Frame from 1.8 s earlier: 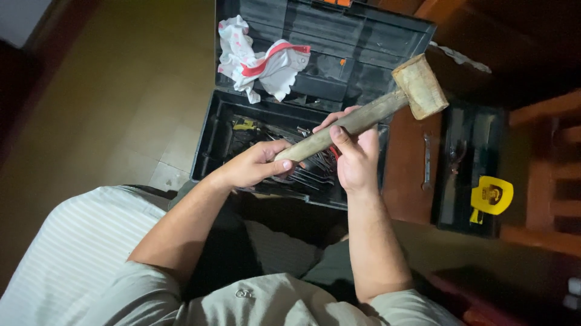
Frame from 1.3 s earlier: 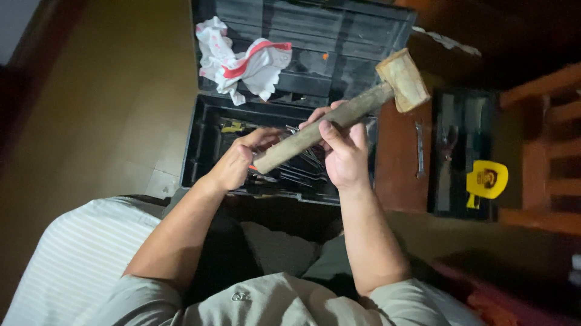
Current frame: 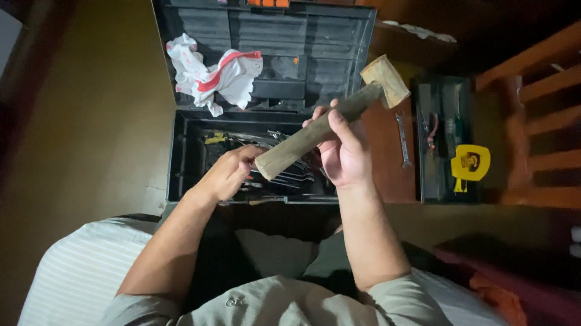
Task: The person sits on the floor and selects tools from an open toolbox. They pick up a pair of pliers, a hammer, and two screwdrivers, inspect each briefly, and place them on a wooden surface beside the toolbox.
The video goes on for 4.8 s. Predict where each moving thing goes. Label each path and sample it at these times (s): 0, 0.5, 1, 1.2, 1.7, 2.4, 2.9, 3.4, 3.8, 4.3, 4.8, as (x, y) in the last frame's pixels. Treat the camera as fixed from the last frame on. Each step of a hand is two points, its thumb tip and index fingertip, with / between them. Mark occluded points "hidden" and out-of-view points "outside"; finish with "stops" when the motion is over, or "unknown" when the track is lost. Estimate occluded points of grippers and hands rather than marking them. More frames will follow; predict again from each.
mallet with wooden handle: (338, 117) (350, 121) (394, 115) (401, 120) (419, 125) (435, 98) (433, 89) (441, 67) (445, 64) (447, 64) (450, 61)
left hand: (245, 162)/(269, 159) (251, 159)/(270, 156) (254, 160)/(273, 153) (254, 160)/(273, 151) (253, 159)/(273, 150) (260, 158)/(277, 150) (260, 160)/(277, 149) (264, 158)/(280, 149) (267, 157)/(282, 146) (267, 159)/(276, 156) (267, 152)/(275, 161)
right hand: (335, 114)/(332, 102) (343, 112)/(339, 116) (384, 111)/(387, 115) (393, 117)/(395, 114) (418, 109)/(405, 107) (427, 104)/(416, 99) (407, 86)/(430, 104) (423, 63)/(444, 77) (427, 61)/(443, 75) (430, 57)/(444, 81) (434, 53)/(443, 80)

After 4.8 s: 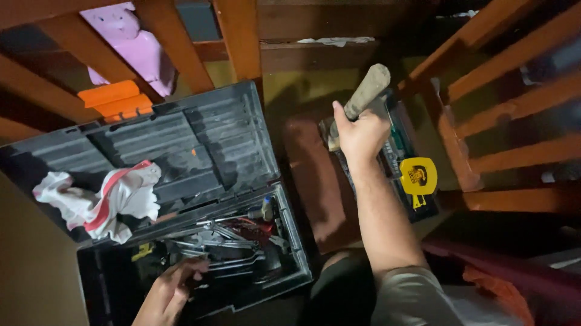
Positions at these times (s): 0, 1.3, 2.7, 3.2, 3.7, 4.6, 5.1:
mallet with wooden handle: (354, 107) (345, 115) (352, 93) (353, 90) (349, 97) stops
right hand: (336, 102)/(356, 124) (327, 108)/(344, 129) (333, 95)/(352, 107) (334, 102)/(358, 106) (338, 115)/(357, 115) (270, 188)/(284, 179) (211, 235)/(222, 228)

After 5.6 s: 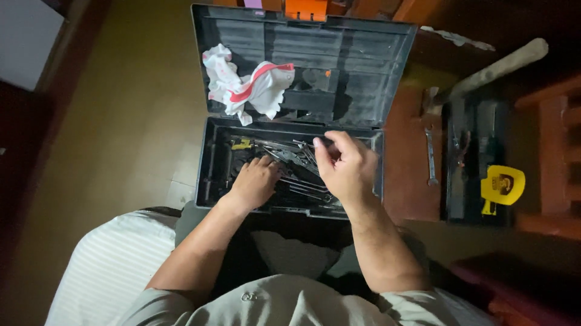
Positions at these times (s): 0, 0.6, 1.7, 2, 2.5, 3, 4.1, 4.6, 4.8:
black and orange screwdriver: hidden hidden hidden (286, 172) (290, 161) (293, 152) (301, 154) stops
left hand: (279, 179)/(278, 169) (277, 191)/(277, 174) (280, 187)/(280, 180) (286, 178)/(278, 179) (277, 159)/(280, 156) (281, 153)/(283, 149) (294, 175)/(291, 156) (299, 172)/(296, 150) (298, 172)/(297, 156)
right hand: (317, 140)/(324, 138) (292, 164)/(297, 156) (295, 161)/(297, 154) (296, 158)/(297, 153) (303, 154)/(302, 150) (323, 160)/(321, 149) (302, 153)/(304, 148) stops

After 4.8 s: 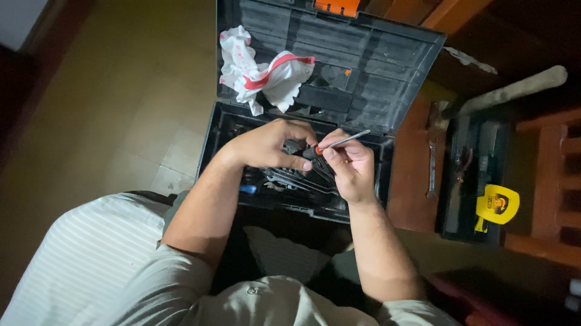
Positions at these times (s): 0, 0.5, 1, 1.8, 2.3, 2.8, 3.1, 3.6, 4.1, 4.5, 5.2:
black and orange screwdriver: (320, 149) (322, 148) (316, 151) (309, 140) (300, 130) (308, 126) (314, 124) (312, 122) (311, 121) (313, 121) (317, 121)
left hand: (315, 170)/(314, 154) (315, 161)/(316, 152) (314, 166)/(312, 151) (316, 160)/(318, 144) (313, 149)/(319, 128) (307, 135)/(308, 116) (305, 128)/(303, 115) (304, 122)/(302, 112) (300, 122)/(299, 111) (300, 124)/(298, 111) (300, 119)/(298, 105)
right hand: (324, 147)/(318, 147) (329, 145)/(319, 145) (320, 149)/(313, 142) (317, 152)/(322, 135) (327, 151)/(338, 132) (342, 147)/(355, 131) (344, 146)/(363, 131) (338, 147)/(360, 130) (348, 142)/(348, 129) (350, 142)/(352, 128) (348, 146)/(362, 125)

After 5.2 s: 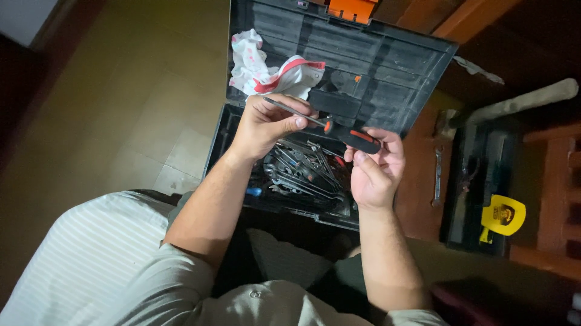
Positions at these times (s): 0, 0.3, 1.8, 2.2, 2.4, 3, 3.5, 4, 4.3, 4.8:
black and orange screwdriver: (328, 126) (331, 127) (329, 133) (330, 133) (333, 133) (340, 137) (339, 142) (354, 142) (370, 139) (381, 141)
left hand: (311, 124)/(310, 110) (312, 124)/(310, 110) (304, 112)/(303, 101) (300, 110)/(300, 100) (300, 111)/(301, 99) (302, 111)/(302, 100) (310, 118)/(310, 107) (330, 131)/(329, 121) (333, 145)/(331, 137) (329, 147)/(329, 142)
right hand: (358, 152)/(373, 132) (360, 153)/(376, 135) (353, 149)/(363, 133) (352, 151)/(354, 137) (350, 154)/(360, 138) (345, 154)/(365, 139) (339, 154)/(348, 139) (350, 150)/(365, 144) (362, 148)/(378, 145) (374, 149)/(383, 137)

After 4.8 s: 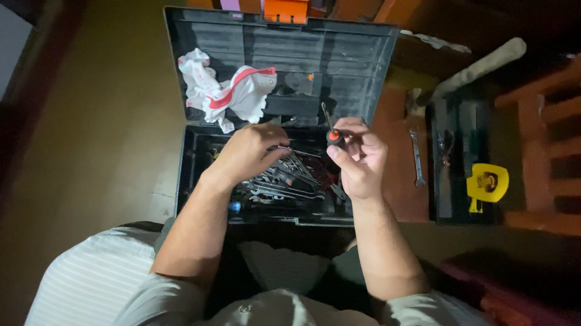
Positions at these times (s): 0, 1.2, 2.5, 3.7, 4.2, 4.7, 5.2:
black and orange screwdriver: (333, 136) (344, 139) (398, 145) (425, 150) (433, 158) (450, 163) (454, 163)
right hand: (327, 146)/(335, 132) (336, 146)/(343, 138) (383, 153)/(397, 143) (410, 152)/(425, 142) (422, 162)/(435, 154) (439, 166)/(454, 157) (444, 166)/(456, 158)

